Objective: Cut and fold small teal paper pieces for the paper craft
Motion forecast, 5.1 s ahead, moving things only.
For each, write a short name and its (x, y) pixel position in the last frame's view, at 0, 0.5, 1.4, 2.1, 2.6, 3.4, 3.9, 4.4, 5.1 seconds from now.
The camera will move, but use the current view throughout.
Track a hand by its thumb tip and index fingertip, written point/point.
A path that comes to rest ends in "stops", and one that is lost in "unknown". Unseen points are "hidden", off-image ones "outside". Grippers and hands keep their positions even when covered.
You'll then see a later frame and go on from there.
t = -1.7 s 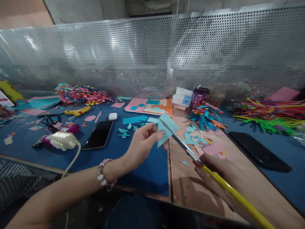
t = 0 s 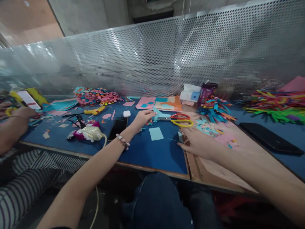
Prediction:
right hand: (178, 141)/(180, 133) (178, 137)/(180, 134) (160, 115)/(159, 118) (162, 117)/(164, 121) (161, 117)/(164, 118) (161, 117)/(161, 117) (161, 116)/(163, 113) (161, 116)/(163, 117) (161, 117)/(163, 117)

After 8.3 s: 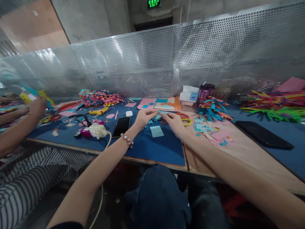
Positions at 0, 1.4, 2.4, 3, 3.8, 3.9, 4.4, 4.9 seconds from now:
small folded teal paper: (159, 116) (158, 117) (157, 111) (157, 122) (158, 118) (159, 118) (160, 117) (158, 114)
left hand: (158, 114)/(158, 112) (159, 114)/(159, 114) (155, 110)/(155, 111) (160, 119)/(162, 120) (160, 116)/(160, 118) (157, 112)/(159, 117) (161, 119)/(159, 119) (158, 115)/(157, 114)
right hand: (162, 113)/(162, 119) (157, 119)/(157, 123) (157, 117)/(158, 121) (166, 122)/(164, 122) (163, 118)/(164, 121) (164, 118)/(165, 122) (163, 114)/(163, 114) (167, 118)/(161, 108)

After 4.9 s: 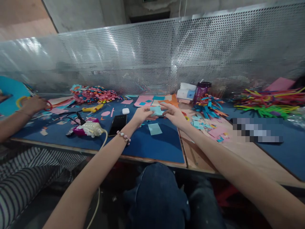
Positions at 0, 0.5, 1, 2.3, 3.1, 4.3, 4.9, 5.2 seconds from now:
left hand: (156, 112)/(156, 111) (155, 107)/(155, 109) (159, 114)/(158, 107) (157, 113)/(158, 110) (157, 114)/(158, 111) (160, 116)/(157, 121) (159, 111)/(160, 118) (160, 113)/(160, 116)
right hand: (165, 115)/(159, 105) (161, 112)/(159, 111) (162, 111)/(161, 110) (161, 113)/(163, 112) (158, 115)/(161, 119) (162, 117)/(161, 119) (161, 117)/(163, 121) (161, 114)/(160, 117)

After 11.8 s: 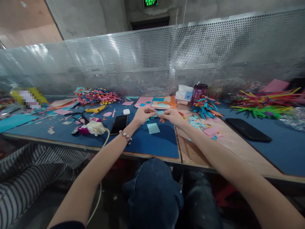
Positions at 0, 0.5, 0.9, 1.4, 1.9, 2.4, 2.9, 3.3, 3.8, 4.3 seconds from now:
small folded teal paper: (159, 113) (160, 114) (160, 114) (160, 113) (156, 114) (155, 115) (155, 113) stops
left hand: (157, 113)/(156, 112) (157, 115)/(157, 113) (157, 112)/(157, 112) (156, 114)/(156, 115) (155, 115)/(154, 115) (154, 111)/(153, 112) (155, 112)/(153, 115) (153, 108)/(154, 111) (154, 114)/(155, 113) (155, 114)/(151, 110)
right hand: (159, 115)/(161, 120) (156, 117)/(156, 121) (156, 118)/(157, 121) (156, 117)/(157, 119) (159, 112)/(158, 114) (158, 115)/(158, 114) (157, 114)/(157, 114) (159, 117)/(155, 111) (157, 115)/(155, 115) (157, 115)/(157, 116)

